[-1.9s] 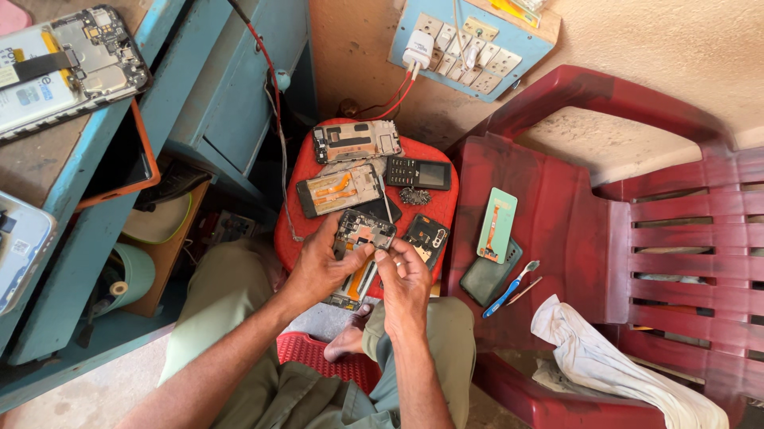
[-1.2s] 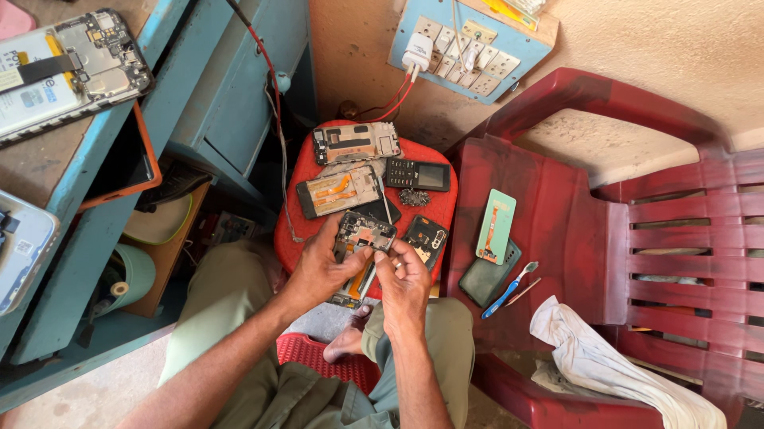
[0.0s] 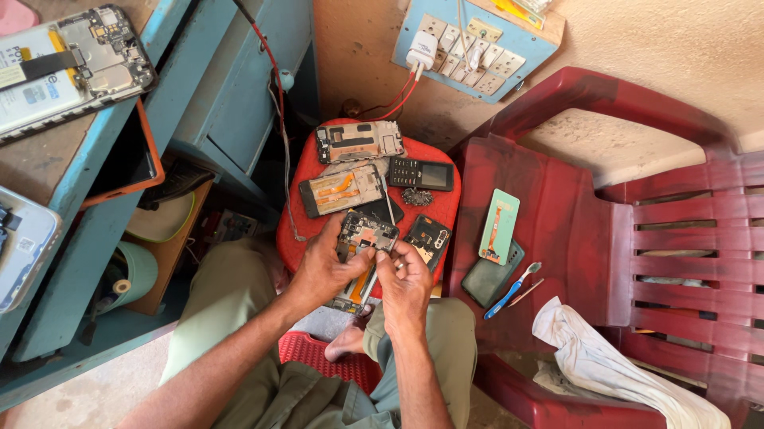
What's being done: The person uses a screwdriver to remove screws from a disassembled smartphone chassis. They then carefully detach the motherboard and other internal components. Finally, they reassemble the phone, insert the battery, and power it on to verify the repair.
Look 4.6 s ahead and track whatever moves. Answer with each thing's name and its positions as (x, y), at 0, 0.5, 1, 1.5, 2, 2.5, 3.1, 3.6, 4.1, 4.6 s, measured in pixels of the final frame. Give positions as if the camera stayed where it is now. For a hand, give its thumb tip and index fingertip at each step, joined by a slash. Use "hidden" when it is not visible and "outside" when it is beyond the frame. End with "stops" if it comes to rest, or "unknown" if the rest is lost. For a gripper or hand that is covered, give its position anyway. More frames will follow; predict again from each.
open smartphone chassis with orange flex cables: (359, 262) (343, 279) (369, 247) stops
left hand: (371, 252)/(358, 215) (361, 273)/(368, 215) (354, 269)/(368, 247) (351, 276)/(363, 256) (345, 276)/(356, 262) (352, 272)/(358, 258) (352, 273)/(358, 258) (348, 273)/(358, 258) (348, 277)/(356, 260) (343, 263)/(355, 215)
right hand: (378, 255)/(382, 243) (385, 263)/(376, 255) (394, 265)/(395, 242) (384, 273)/(392, 243) (380, 273)/(389, 245) (382, 271)/(387, 246) (382, 271)/(387, 246) (380, 273)/(386, 246) (385, 267)/(387, 243) (390, 265)/(392, 244)

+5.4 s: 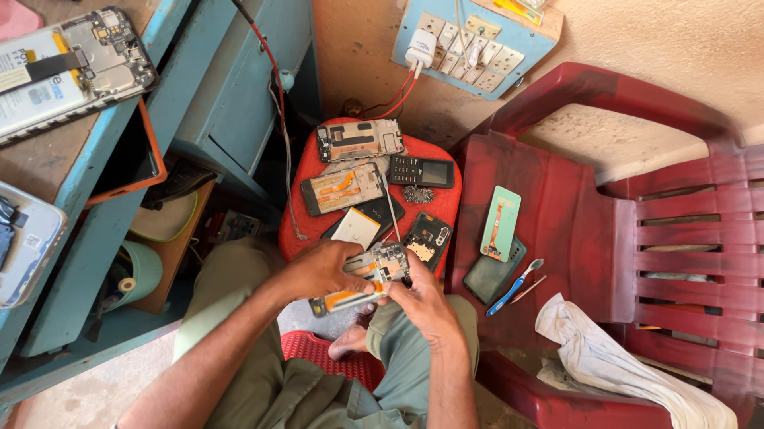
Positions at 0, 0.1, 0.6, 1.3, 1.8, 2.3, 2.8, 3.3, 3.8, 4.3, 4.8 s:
left hand: (372, 295)/(357, 269) (375, 290)/(367, 274) (381, 269)/(363, 266) (380, 277)/(388, 259) (374, 267)/(384, 256) (377, 263)/(383, 251) (377, 258)/(380, 250) (378, 258)/(382, 247) (377, 260)/(381, 247) (377, 263)/(381, 250) (373, 259)/(375, 247)
right hand: (386, 283)/(381, 252) (386, 281)/(382, 251) (393, 270)/(394, 241) (392, 270)/(388, 246) (387, 275)/(383, 248) (384, 274)/(381, 247) (379, 282)/(376, 249) (382, 271)/(378, 247) (383, 267)/(377, 246) (386, 263)/(379, 253) (384, 264)/(378, 256)

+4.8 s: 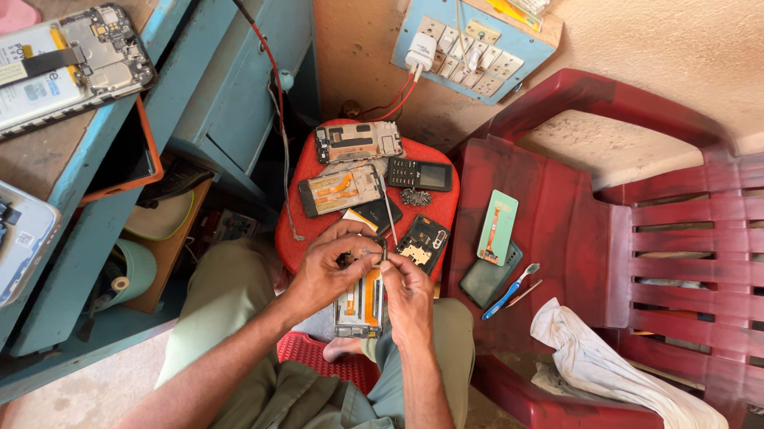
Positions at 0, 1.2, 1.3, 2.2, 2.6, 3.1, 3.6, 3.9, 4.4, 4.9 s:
left hand: (372, 261)/(375, 249) (375, 255)/(377, 233) (373, 254)/(378, 233) (371, 255)/(376, 233) (370, 256)/(373, 239) (366, 257)/(369, 245) stops

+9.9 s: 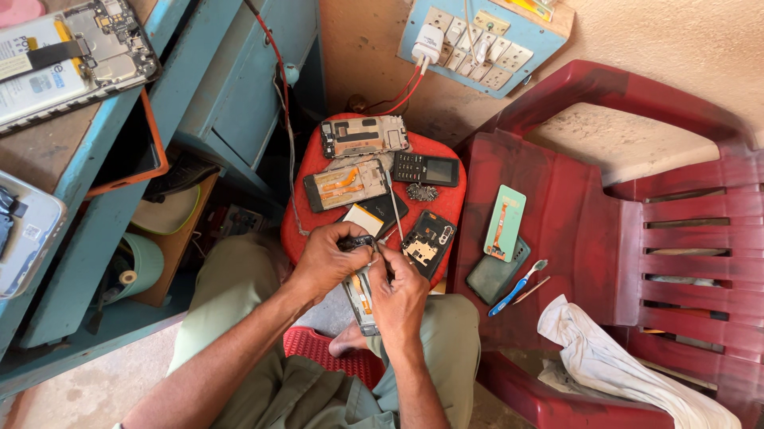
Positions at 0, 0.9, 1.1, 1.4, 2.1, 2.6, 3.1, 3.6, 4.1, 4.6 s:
open smartphone chassis with orange flex cables: (361, 286) (365, 288) (365, 288) (363, 287) (360, 287) (362, 286) (361, 286) (363, 284) (347, 283) (345, 284)
left hand: (371, 250)/(372, 247) (370, 250)/(372, 241) (369, 250)/(370, 241) (370, 250)/(371, 243) (368, 249)/(370, 246) (369, 250)/(371, 244) (369, 252)/(372, 246) (365, 244)/(369, 229) (364, 242)/(357, 212) (362, 243)/(355, 210)

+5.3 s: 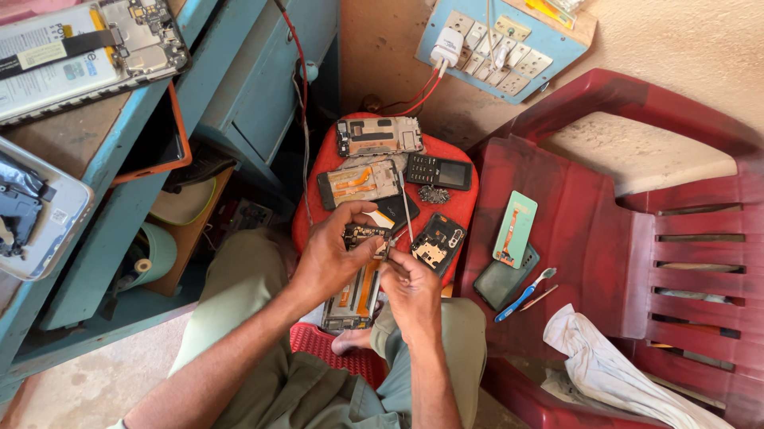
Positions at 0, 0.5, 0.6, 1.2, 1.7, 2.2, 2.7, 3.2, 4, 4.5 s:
open smartphone chassis with orange flex cables: (356, 281) (356, 280) (355, 282) (357, 281) (367, 263) (369, 267) (362, 269) (289, 258) (309, 245) (308, 244)
white phone battery with yellow edge: (380, 219) (380, 219) (380, 219) (380, 219) (380, 219) (380, 219) (380, 219) (380, 219) (322, 233) (355, 236)
left hand: (379, 242)/(370, 207) (375, 240)/(370, 205) (378, 242)/(374, 205) (383, 247)/(379, 206) (387, 241)/(384, 227) (389, 245)/(383, 230) (378, 237)/(382, 229) (281, 227)/(292, 220) (290, 220)/(310, 211) (302, 235)/(313, 207)
right hand: (382, 265)/(379, 250) (387, 267)/(383, 253) (388, 267)/(381, 255) (389, 271)/(384, 265) (402, 261)/(395, 250) (403, 263)/(397, 255) (394, 264)/(388, 257) (383, 259)/(387, 251) (337, 227)/(380, 218) (378, 223)/(390, 214)

